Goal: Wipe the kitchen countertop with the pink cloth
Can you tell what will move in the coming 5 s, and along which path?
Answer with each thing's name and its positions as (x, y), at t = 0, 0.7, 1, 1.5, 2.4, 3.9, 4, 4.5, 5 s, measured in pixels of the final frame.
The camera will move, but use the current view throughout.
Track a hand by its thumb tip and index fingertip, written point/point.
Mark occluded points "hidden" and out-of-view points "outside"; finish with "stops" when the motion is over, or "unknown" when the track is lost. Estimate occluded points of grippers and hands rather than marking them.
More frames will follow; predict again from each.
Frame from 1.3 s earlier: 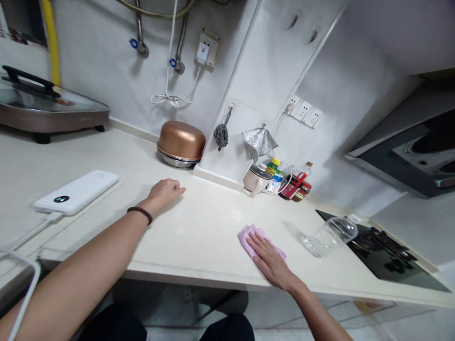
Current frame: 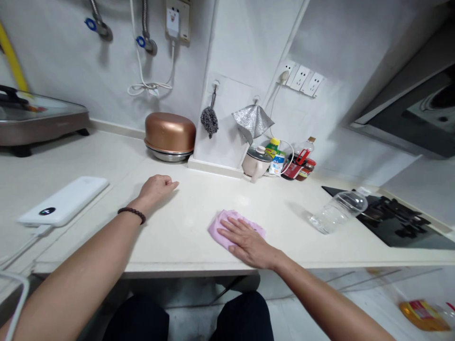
pink cloth: (229, 228) (284, 227) (273, 208) (266, 187) (258, 214) (239, 221) (237, 211) (229, 185) (214, 209)
left hand: (177, 184)/(167, 191) (183, 187)/(172, 192) (187, 189)/(174, 194) (184, 186)/(172, 192) (185, 187)/(173, 193) (182, 185)/(171, 192) (181, 185)/(171, 192) (181, 180)/(180, 190) (212, 226)/(217, 207)
right hand: (229, 251)/(219, 231) (284, 239)/(278, 223) (272, 219)/(268, 207) (263, 191)/(262, 186) (260, 230)/(253, 215) (243, 241)/(233, 223) (239, 227)/(231, 212) (226, 192)/(223, 184) (211, 228)/(204, 216)

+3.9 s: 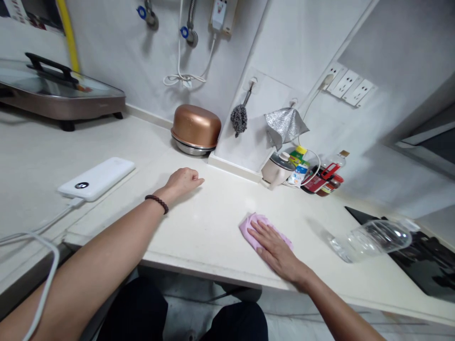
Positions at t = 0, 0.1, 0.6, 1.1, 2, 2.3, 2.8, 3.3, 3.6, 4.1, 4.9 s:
pink cloth: (256, 230) (254, 219) (247, 189) (233, 212) (232, 193) (224, 225) (218, 228) (214, 218) (211, 243) (223, 237) (248, 268)
left hand: (203, 182)/(192, 186) (202, 182)/(192, 186) (204, 177)/(200, 185) (229, 230)/(236, 210) (233, 216)/(226, 194) (221, 226)/(211, 228) (211, 225)/(209, 227) (209, 217)/(208, 216) (203, 241)/(207, 240) (221, 237)/(220, 235) (240, 261)/(242, 260)
right hand: (259, 252)/(250, 231) (255, 236)/(247, 218) (244, 195)/(241, 187) (227, 232)/(221, 217) (228, 201)/(223, 193) (228, 231)/(220, 227) (222, 230)/(217, 229) (215, 217)/(212, 216) (216, 254)/(212, 241) (230, 236)/(221, 230) (251, 264)/(244, 257)

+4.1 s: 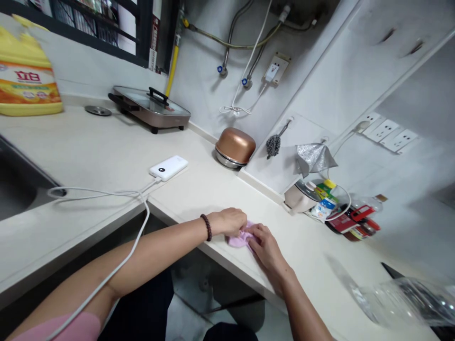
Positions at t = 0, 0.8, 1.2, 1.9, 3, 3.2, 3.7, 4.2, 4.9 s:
pink cloth: (242, 236) (259, 270) (266, 243) (247, 246) (212, 214) (208, 217) (206, 219) (221, 216) (255, 213)
left hand: (241, 235)/(240, 234) (254, 261)/(256, 262) (262, 242)/(260, 243) (243, 243)/(241, 242) unknown
right hand: (248, 237)/(242, 231) (263, 267)/(257, 260) (272, 246)/(268, 234) (253, 248)/(249, 245) (213, 220)/(210, 222) (210, 221)/(206, 220) (209, 219)/(204, 218) (225, 216)/(219, 214) (257, 215)/(252, 214)

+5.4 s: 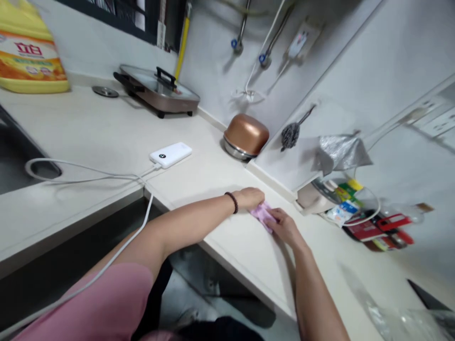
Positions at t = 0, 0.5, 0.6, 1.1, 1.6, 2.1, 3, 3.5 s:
pink cloth: (263, 214) (271, 216) (272, 213) (272, 218) (272, 214) (267, 210) (261, 218) (263, 227)
left hand: (254, 209)/(258, 209) (263, 212)/(264, 213) (266, 215)/(264, 211) (268, 219)/(268, 214) (264, 213)/(263, 212) (259, 207)/(262, 205) (262, 217)/(257, 212) (257, 221)/(258, 221)
right hand: (266, 221)/(262, 215) (273, 218)/(274, 216) (274, 217)/(273, 216) (276, 222)/(273, 215) (272, 220)/(270, 216) (269, 218)/(268, 205) (265, 225)/(259, 217) (267, 229)/(265, 227)

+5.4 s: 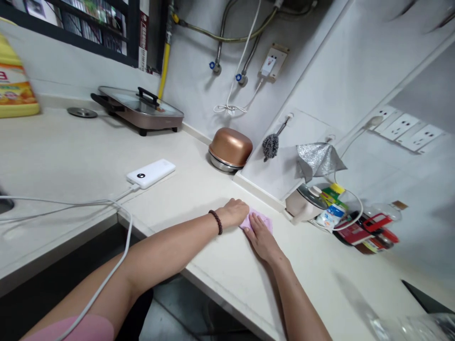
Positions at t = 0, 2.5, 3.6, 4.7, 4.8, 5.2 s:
pink cloth: (255, 224) (268, 232) (269, 233) stops
left hand: (243, 220)/(245, 218) (261, 250)/(265, 236) (261, 248)/(260, 240) (261, 245)/(264, 241) (263, 240)/(260, 239) (252, 220)/(249, 220)
right hand: (245, 228)/(249, 216) (260, 240)/(261, 238) (263, 239)/(262, 238) (264, 231)/(268, 238) (265, 231)/(269, 236) (272, 236)/(274, 231)

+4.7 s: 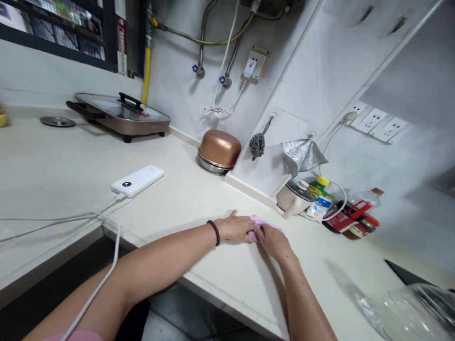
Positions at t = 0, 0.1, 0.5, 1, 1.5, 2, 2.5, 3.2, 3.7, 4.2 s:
pink cloth: (262, 227) (262, 226) (264, 230) (270, 234) (269, 229) (263, 209) (248, 220) (240, 214) (238, 195) (221, 210)
left hand: (253, 242)/(256, 238) (255, 237)/(253, 236) (244, 219)/(241, 219) (243, 208)/(241, 208) (246, 214)/(241, 220) (244, 207)/(238, 213) (244, 205)/(240, 213) (233, 213)/(231, 215) (223, 189)/(225, 183) (223, 166)/(223, 180)
right hand: (256, 228)/(260, 235) (257, 228)/(262, 232) (264, 233)/(266, 227) (269, 239)/(268, 231) (267, 232)/(267, 225) (258, 211)/(259, 207) (243, 221)/(245, 215) (236, 219)/(234, 211) (236, 200)/(235, 194) (212, 218)/(209, 208)

